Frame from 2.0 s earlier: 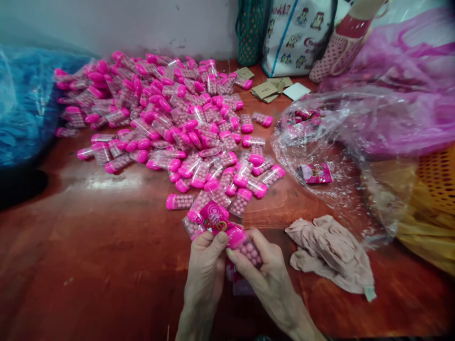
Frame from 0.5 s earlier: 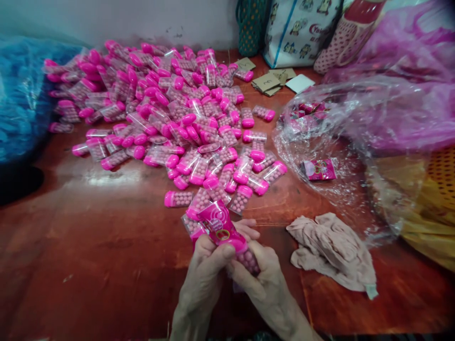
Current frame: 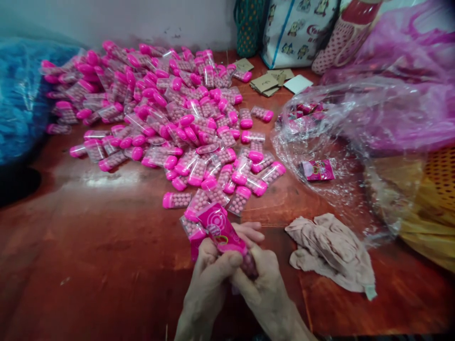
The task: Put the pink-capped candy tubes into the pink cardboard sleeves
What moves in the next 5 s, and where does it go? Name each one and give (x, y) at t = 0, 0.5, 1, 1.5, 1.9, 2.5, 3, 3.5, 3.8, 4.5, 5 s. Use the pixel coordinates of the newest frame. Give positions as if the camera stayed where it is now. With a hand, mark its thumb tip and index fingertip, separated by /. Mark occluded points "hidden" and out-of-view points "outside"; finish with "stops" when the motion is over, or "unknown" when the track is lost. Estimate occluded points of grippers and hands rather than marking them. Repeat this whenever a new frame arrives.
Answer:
pink-capped candy tube: (242, 258) (230, 248) (235, 243) (247, 244) (242, 240) (252, 244) (246, 241) (256, 250) (258, 242) (267, 252) (255, 236)
pink printed sleeve: (220, 228) (230, 218) (244, 212) (262, 211) (261, 214) (273, 222) (266, 220) (279, 226) (282, 221) (295, 230) (273, 209)
left hand: (242, 251)/(249, 239) (240, 244)/(242, 242) (249, 244)/(250, 242) (252, 252)/(259, 261) (250, 246)/(255, 249) (260, 250)/(262, 247) (253, 249)/(256, 248) (268, 256)/(271, 258) (268, 251)/(271, 260) (272, 263)/(275, 259) (265, 242)/(267, 253)
right hand: (224, 261)/(220, 240) (245, 245)/(245, 231) (244, 233)/(238, 236) (255, 225)/(246, 226) (246, 234)/(243, 238) (244, 234)/(238, 232) (249, 237)/(245, 234) (253, 232)/(249, 237) (258, 230)/(254, 228) (265, 230)/(266, 232) (262, 229)/(254, 227)

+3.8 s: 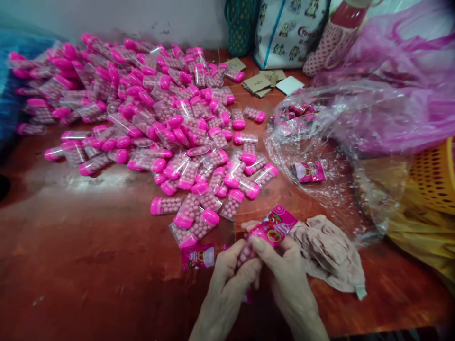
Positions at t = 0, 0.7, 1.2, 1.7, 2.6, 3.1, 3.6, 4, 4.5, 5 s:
pink-capped candy tube: (250, 249) (259, 260) (247, 242) (250, 259) (261, 263) (264, 270) (259, 275) (261, 264) (254, 261) (254, 255)
pink printed sleeve: (274, 226) (288, 235) (265, 214) (267, 225) (243, 234) (242, 248) (236, 258) (234, 247) (227, 249) (230, 228)
left hand: (261, 258)/(263, 267) (265, 270)/(268, 265) (257, 249)/(260, 260) (264, 267)/(260, 249) (249, 254)/(245, 254) (236, 243)/(225, 236) (227, 253)/(222, 251) (242, 270)/(240, 251) (235, 267)/(233, 258) (244, 246)/(235, 237)
right hand: (250, 236)/(246, 234) (257, 236)/(258, 239) (254, 236)/(246, 234) (260, 247)/(246, 245) (258, 271)/(251, 286) (261, 278)/(247, 271) (260, 276)/(241, 260) (259, 269)/(243, 250) (254, 261)/(240, 247) (247, 261)/(239, 254)

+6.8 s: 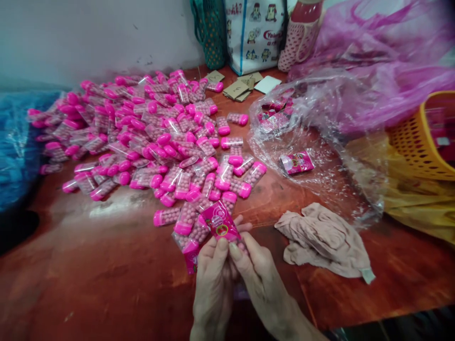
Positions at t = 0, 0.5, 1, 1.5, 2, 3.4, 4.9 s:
pink-capped candy tube: (236, 246) (237, 247) (230, 240) (232, 236) (232, 235) (232, 238) (226, 237)
pink printed sleeve: (220, 224) (221, 223) (220, 213) (224, 207) (224, 206) (220, 211) (218, 213)
left hand: (227, 235)/(233, 222) (232, 239)/(235, 226) (217, 240)/(220, 225) (218, 235)/(226, 227) (219, 234)/(225, 230) (210, 234)/(217, 228) (214, 243)/(223, 238)
right hand: (233, 250)/(224, 241) (239, 260)/(230, 255) (235, 244)/(234, 268) (237, 240)/(237, 264) (237, 240)/(236, 263) (234, 242)/(231, 263) (229, 242)/(230, 266)

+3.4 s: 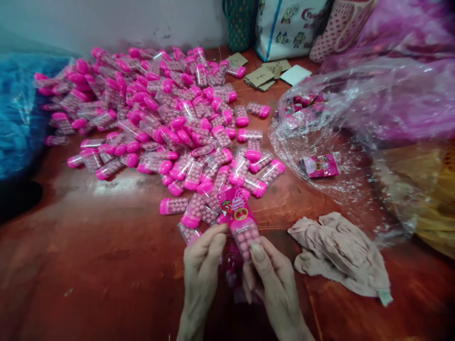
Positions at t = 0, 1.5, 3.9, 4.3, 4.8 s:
pink-capped candy tube: (247, 239) (241, 237) (231, 250) (230, 249) (225, 255)
pink printed sleeve: (236, 208) (233, 209) (218, 226) (218, 227) (211, 236)
left hand: (224, 232)/(231, 226) (227, 242)/(237, 238) (211, 235)/(234, 227) (223, 240)/(238, 232) (199, 232)/(197, 216)
right hand: (251, 244)/(244, 265) (245, 244)/(243, 268) (235, 250)/(232, 274) (235, 254)/(226, 268) (231, 255)/(225, 274)

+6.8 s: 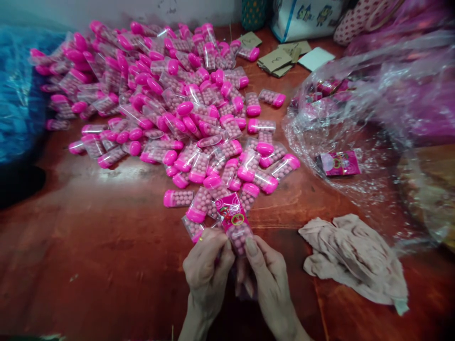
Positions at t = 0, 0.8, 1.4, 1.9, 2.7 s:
pink-capped candy tube: (240, 237) (241, 238) (241, 241) (241, 240) (247, 269)
pink printed sleeve: (232, 213) (231, 216) (227, 223) (229, 227) (232, 249)
left hand: (225, 247)/(233, 247) (229, 251)/(240, 252) (227, 259)/(235, 248) (230, 259)/(239, 257) (243, 297)/(250, 302)
right hand: (247, 240)/(237, 262) (250, 240)/(243, 266) (241, 245)/(238, 227) (243, 243)/(235, 237) (252, 267)/(242, 266)

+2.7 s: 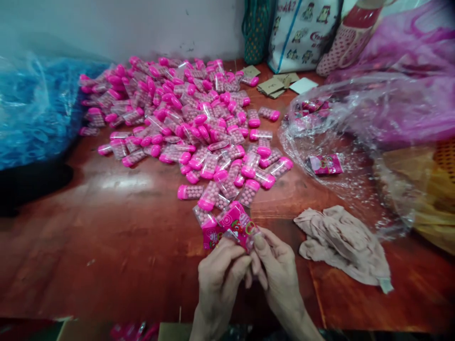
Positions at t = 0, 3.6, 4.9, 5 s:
pink printed sleeve: (211, 236) (228, 254) (249, 252) (252, 254)
left hand: (247, 258)/(252, 261) (223, 246)/(219, 248) (250, 255)/(249, 263) (250, 256)/(249, 268)
right hand: (254, 236)/(245, 238) (334, 241)/(344, 224) (255, 262)/(255, 261) (252, 264)/(253, 258)

